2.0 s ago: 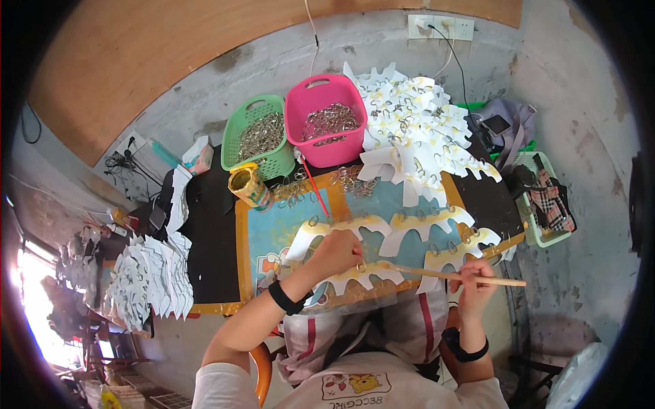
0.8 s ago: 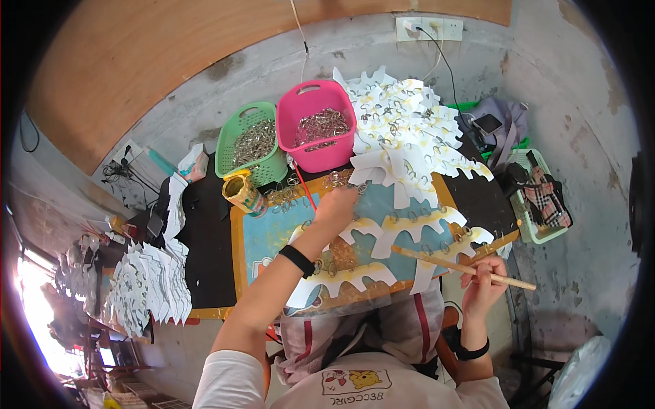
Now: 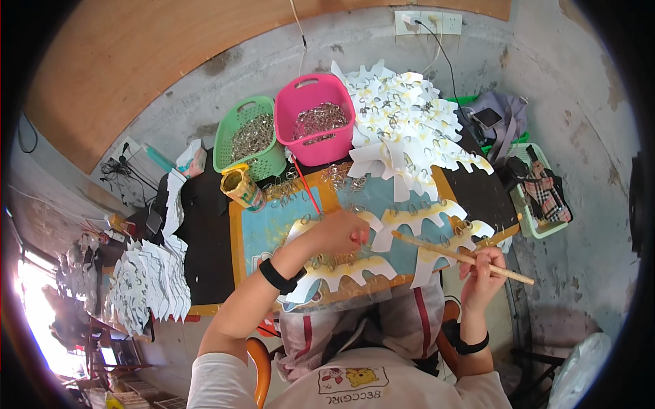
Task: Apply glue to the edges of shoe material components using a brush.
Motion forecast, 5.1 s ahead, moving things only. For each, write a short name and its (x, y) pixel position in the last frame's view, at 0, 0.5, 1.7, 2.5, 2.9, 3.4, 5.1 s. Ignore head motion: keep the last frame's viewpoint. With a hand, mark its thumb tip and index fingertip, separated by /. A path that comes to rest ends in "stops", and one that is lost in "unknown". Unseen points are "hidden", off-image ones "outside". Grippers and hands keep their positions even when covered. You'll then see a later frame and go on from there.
wooden glue brush: (463, 258) (462, 259) (435, 269) (452, 269) (456, 265) (451, 266) (418, 194)
small metal ring: (361, 239) (367, 252) (368, 257) (368, 257) (368, 257) (368, 257) hidden
left hand: (359, 245)/(363, 241) (363, 250)/(369, 248) (360, 302)/(361, 293) (367, 305)/(362, 294) (354, 241)/(348, 241) (337, 206)/(343, 201) (337, 182)/(330, 175)
right hand: (484, 254)/(481, 254) (485, 254)/(481, 255) (442, 267)/(442, 265) (469, 269)/(469, 266) (470, 267)/(469, 264) (468, 266)/(465, 264) (440, 188)/(440, 187)

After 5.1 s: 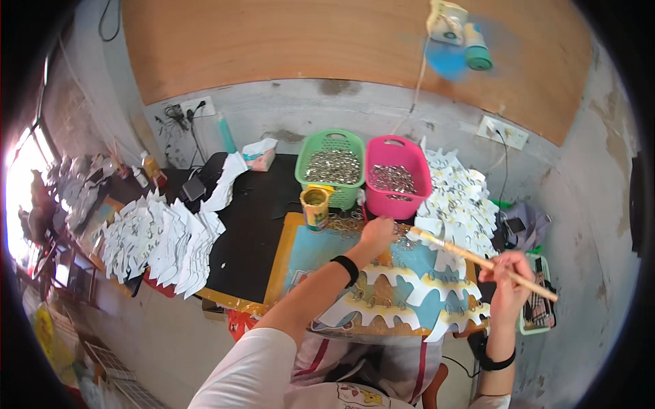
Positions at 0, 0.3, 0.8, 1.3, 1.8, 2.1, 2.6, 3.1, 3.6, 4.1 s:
wooden glue brush: (483, 263) (378, 178) (334, 174) (386, 205) (379, 257) (347, 266) (331, 281) (347, 307) (341, 297) (394, 322)
white notched shoe piece: hidden hidden (197, 254) (205, 232) (301, 265) (305, 275) (305, 275) (308, 280) stops
left hand: (392, 234)/(388, 227) (364, 259)/(357, 256) (193, 258)/(192, 253) (216, 252)/(215, 240) (323, 294)/(312, 277) (301, 287)/(292, 263) (308, 290)/(291, 265) (306, 290)/(289, 266) (306, 290)/(292, 269) (307, 289)/(294, 268)
right hand: (500, 262)/(497, 263) (373, 175)/(377, 181) (328, 174)/(334, 180) (399, 190)/(398, 197) (391, 253)/(380, 252) (345, 267)/(340, 260) (333, 284)/(329, 275) (355, 317)/(349, 310) (345, 307)/(338, 296) (399, 322)/(396, 313)

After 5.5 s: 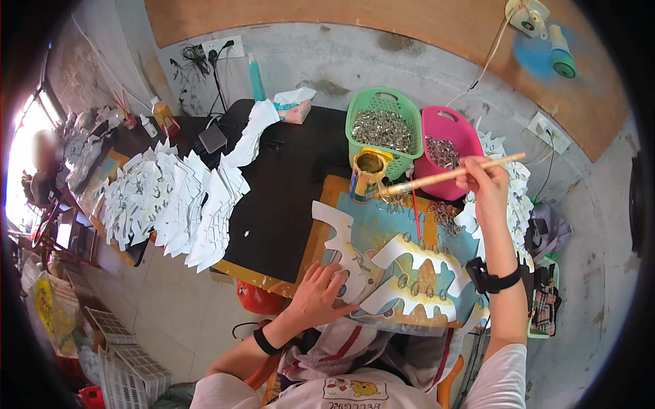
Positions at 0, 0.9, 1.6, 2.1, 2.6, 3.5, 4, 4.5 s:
wooden glue brush: (450, 175) (410, 224) (409, 237) (410, 244) (416, 247) (414, 261) (423, 279) (419, 157)
left hand: (354, 301)/(348, 276) (338, 298)/(338, 291) (343, 296)/(341, 285) (343, 296)/(338, 283) (343, 296)/(338, 284) (342, 296)/(336, 282) (341, 296)/(333, 286) (341, 296)/(332, 287)
right hand: (471, 162)/(464, 162) (424, 220)/(415, 222) (423, 229)/(415, 233) (424, 236)/(416, 242) (429, 239)/(420, 244) (425, 253)/(418, 259) (434, 279)/(431, 275) (414, 151)/(417, 154)

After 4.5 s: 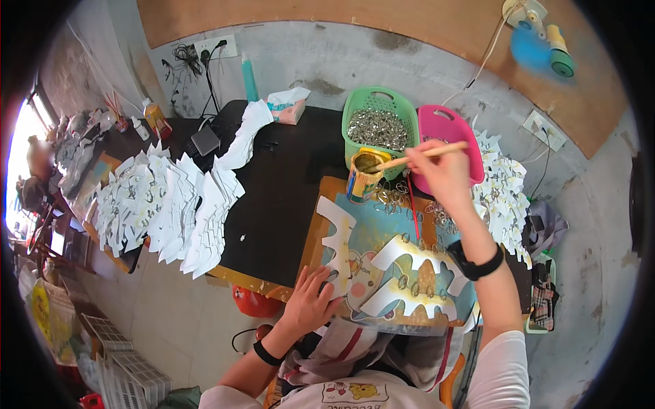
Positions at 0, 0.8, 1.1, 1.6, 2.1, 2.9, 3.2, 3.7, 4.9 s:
wooden glue brush: (418, 156) (432, 231) (411, 260) (411, 263) (416, 275) (411, 276) (414, 275) (416, 266) (443, 193)
right hand: (412, 151)/(415, 153) (463, 216)/(458, 218) (427, 262)/(424, 258) (431, 263)/(424, 262) (434, 267)/(426, 267) (435, 269)/(427, 270) (439, 264)/(431, 265) (437, 262)/(430, 261) (465, 184)/(462, 192)

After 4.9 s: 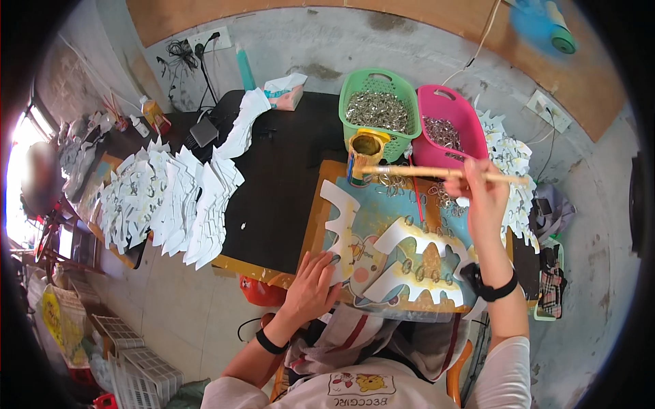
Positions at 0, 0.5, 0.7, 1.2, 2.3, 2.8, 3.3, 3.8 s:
wooden glue brush: (445, 173) (409, 127) (435, 134) (425, 214) (411, 224) (415, 221) (410, 213) (423, 209)
left hand: (339, 284)/(335, 269) (339, 283)/(335, 269) (340, 284)/(334, 269) (338, 277)/(336, 258) (330, 243)/(334, 234) (322, 248)/(328, 240) (328, 228)/(333, 222) (333, 228)/(337, 215)
right hand: (468, 163)/(465, 172) (400, 118)/(408, 130) (453, 114)/(455, 132) (449, 201)/(446, 202) (425, 219)/(417, 218) (430, 215)/(423, 215) (422, 207)/(415, 207) (430, 205)/(424, 208)

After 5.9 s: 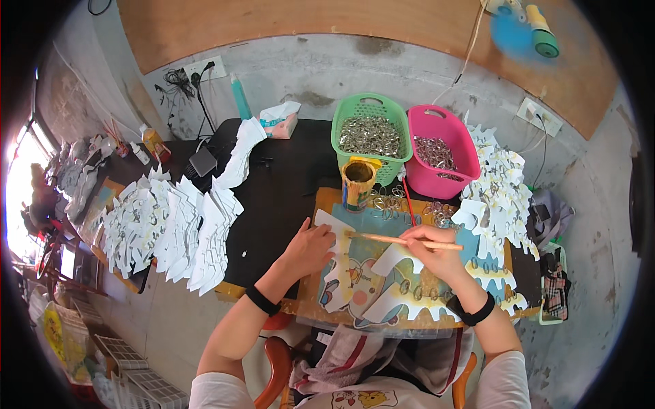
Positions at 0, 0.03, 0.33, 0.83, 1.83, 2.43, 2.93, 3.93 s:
wooden glue brush: (404, 240) (403, 240) (404, 238) (408, 242) (407, 234) (407, 240) (419, 247) (377, 299)
right hand: (414, 238)/(410, 235) (411, 239)/(408, 236) (413, 237)/(410, 236) (416, 241)/(412, 240) (415, 234)/(410, 234) (420, 238)/(414, 239) (421, 241)/(412, 244) (387, 312)/(385, 307)

